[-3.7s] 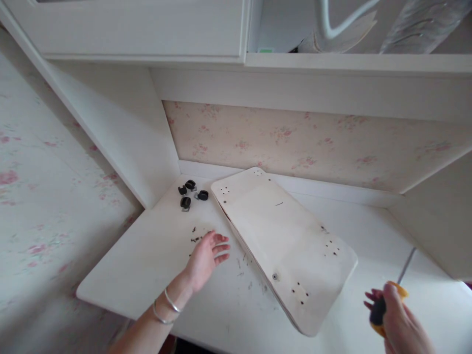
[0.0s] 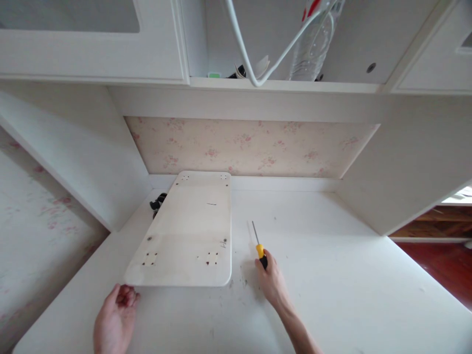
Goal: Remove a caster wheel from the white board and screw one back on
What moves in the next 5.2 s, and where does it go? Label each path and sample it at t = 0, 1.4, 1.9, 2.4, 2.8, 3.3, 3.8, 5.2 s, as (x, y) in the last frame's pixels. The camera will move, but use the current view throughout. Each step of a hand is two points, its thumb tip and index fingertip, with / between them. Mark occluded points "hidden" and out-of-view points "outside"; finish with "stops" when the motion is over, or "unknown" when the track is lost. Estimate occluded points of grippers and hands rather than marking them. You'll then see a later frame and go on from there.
yellow and black screwdriver: (260, 251) (233, 256) (234, 252) (237, 256) (239, 250) (242, 241) (249, 235) hidden
white board with screw holes: (192, 224) (192, 224) (193, 223) (193, 224) (194, 223) (195, 223) (204, 225) (264, 249)
left hand: (123, 283)/(123, 294) (115, 277)/(116, 283) (112, 257)/(116, 255) (131, 236)/(139, 235) (133, 238)/(136, 237) (133, 238)/(141, 238) (143, 246)/(139, 242) (214, 265)/(208, 260)
right hand: (258, 259)/(261, 252) (255, 252)/(255, 259) (229, 259)/(231, 256) (236, 260)/(239, 261) (232, 263)/(236, 261) (236, 255)/(240, 250) (245, 248)/(249, 245) unknown

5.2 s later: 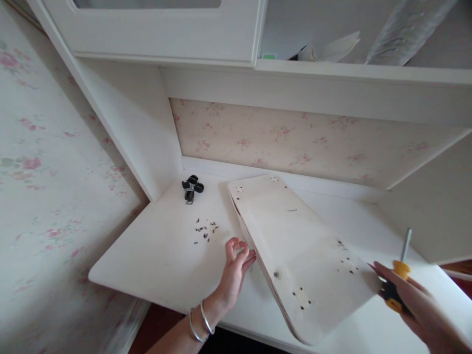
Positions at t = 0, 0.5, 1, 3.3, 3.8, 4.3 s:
yellow and black screwdriver: hidden (414, 317) (411, 335) hidden hidden (403, 251)
white board with screw holes: (294, 246) (294, 247) (291, 245) (302, 238) stops
black caster wheel: (190, 197) (190, 197) (190, 197) (190, 193) (191, 191) (212, 188)
left hand: (246, 249)/(238, 243) (224, 190)/(218, 191) (229, 173)/(225, 173) (190, 200)/(188, 201) (191, 198)/(190, 199) (211, 196)/(210, 199)

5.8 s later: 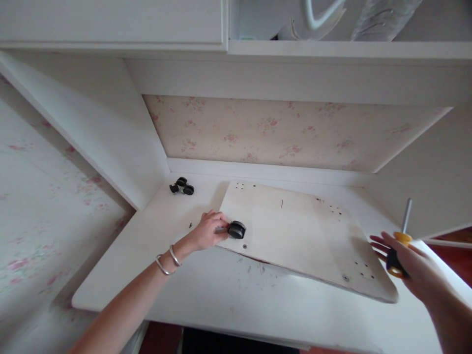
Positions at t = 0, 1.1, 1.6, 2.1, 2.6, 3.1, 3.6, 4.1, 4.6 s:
yellow and black screwdriver: (401, 241) (306, 260) (284, 261) (283, 256) (287, 253) (274, 284) (245, 294) (247, 293) (250, 293)
small dark screw: hidden hidden hidden hidden hidden (190, 244) (209, 248) (211, 246) (214, 246)
left hand: (230, 234)/(229, 235) (226, 235)/(227, 234) (195, 237)/(199, 237) (179, 260)/(180, 256) (186, 252)/(190, 251) (192, 247)/(192, 247) (206, 248)/(207, 247) (210, 248)/(211, 247) (214, 249)/(212, 249)
right hand: (379, 230)/(374, 237) (306, 270)/(305, 272) (285, 267)/(287, 270) (283, 263)/(286, 266) (287, 258)/(289, 261) (275, 291)/(274, 297) (244, 301)/(244, 313) (247, 298)/(247, 312) (249, 297)/(250, 314)

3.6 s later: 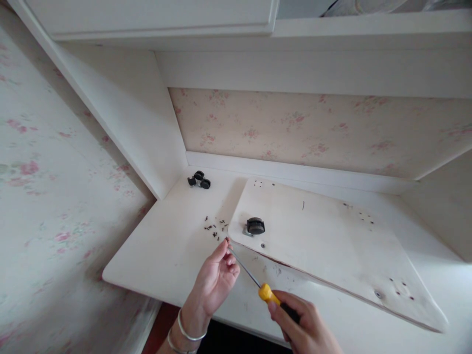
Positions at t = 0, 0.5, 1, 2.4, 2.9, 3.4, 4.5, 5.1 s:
yellow and black screwdriver: (267, 294) (269, 294) (271, 294) (275, 296) (284, 296) (316, 295) (298, 284) (301, 279)
small dark screw: (229, 242) (231, 241) (234, 241) (241, 241) (251, 236) (278, 233) (262, 231) (265, 229)
left hand: (227, 242)/(227, 241) (230, 243)/(231, 242) (234, 243)/(232, 244) (244, 245)/(242, 251) (249, 247)/(250, 249) (249, 250)/(252, 245) (246, 242)/(249, 238) (247, 244)/(251, 239)
right hand: (267, 301)/(265, 312) (270, 298)/(267, 312) (272, 298)/(270, 315) (275, 313)/(275, 294) (285, 312)/(281, 297) (318, 310)/(312, 296) (300, 293)/(295, 286) (301, 287)/(298, 285)

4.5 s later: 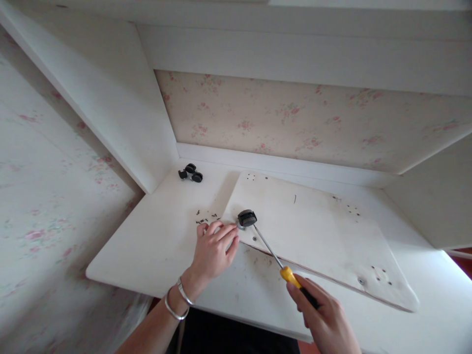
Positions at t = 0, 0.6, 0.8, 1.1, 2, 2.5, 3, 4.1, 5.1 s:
yellow and black screwdriver: (288, 275) (291, 271) (294, 276) (299, 272) (293, 245) (287, 238) (257, 220) (252, 212) (253, 211)
small dark screw: (254, 225) (257, 223) (256, 229) (254, 231) (243, 227) (241, 227) (237, 227) hidden hidden
left hand: (238, 237)/(241, 232) (238, 238)/(242, 233) (238, 238)/(243, 232) (238, 236)/(242, 230) (237, 238)/(242, 230) (236, 237)/(242, 230) (236, 238)/(241, 230) (224, 234)/(239, 230) (227, 234)/(240, 229)
right hand: (290, 284)/(285, 278) (291, 279)/(288, 277) (295, 284)/(291, 280) (302, 282)/(296, 272) (297, 249)/(296, 251) (292, 238)/(297, 245) (274, 221)/(275, 235) (259, 210)/(259, 208) (260, 209)/(259, 192)

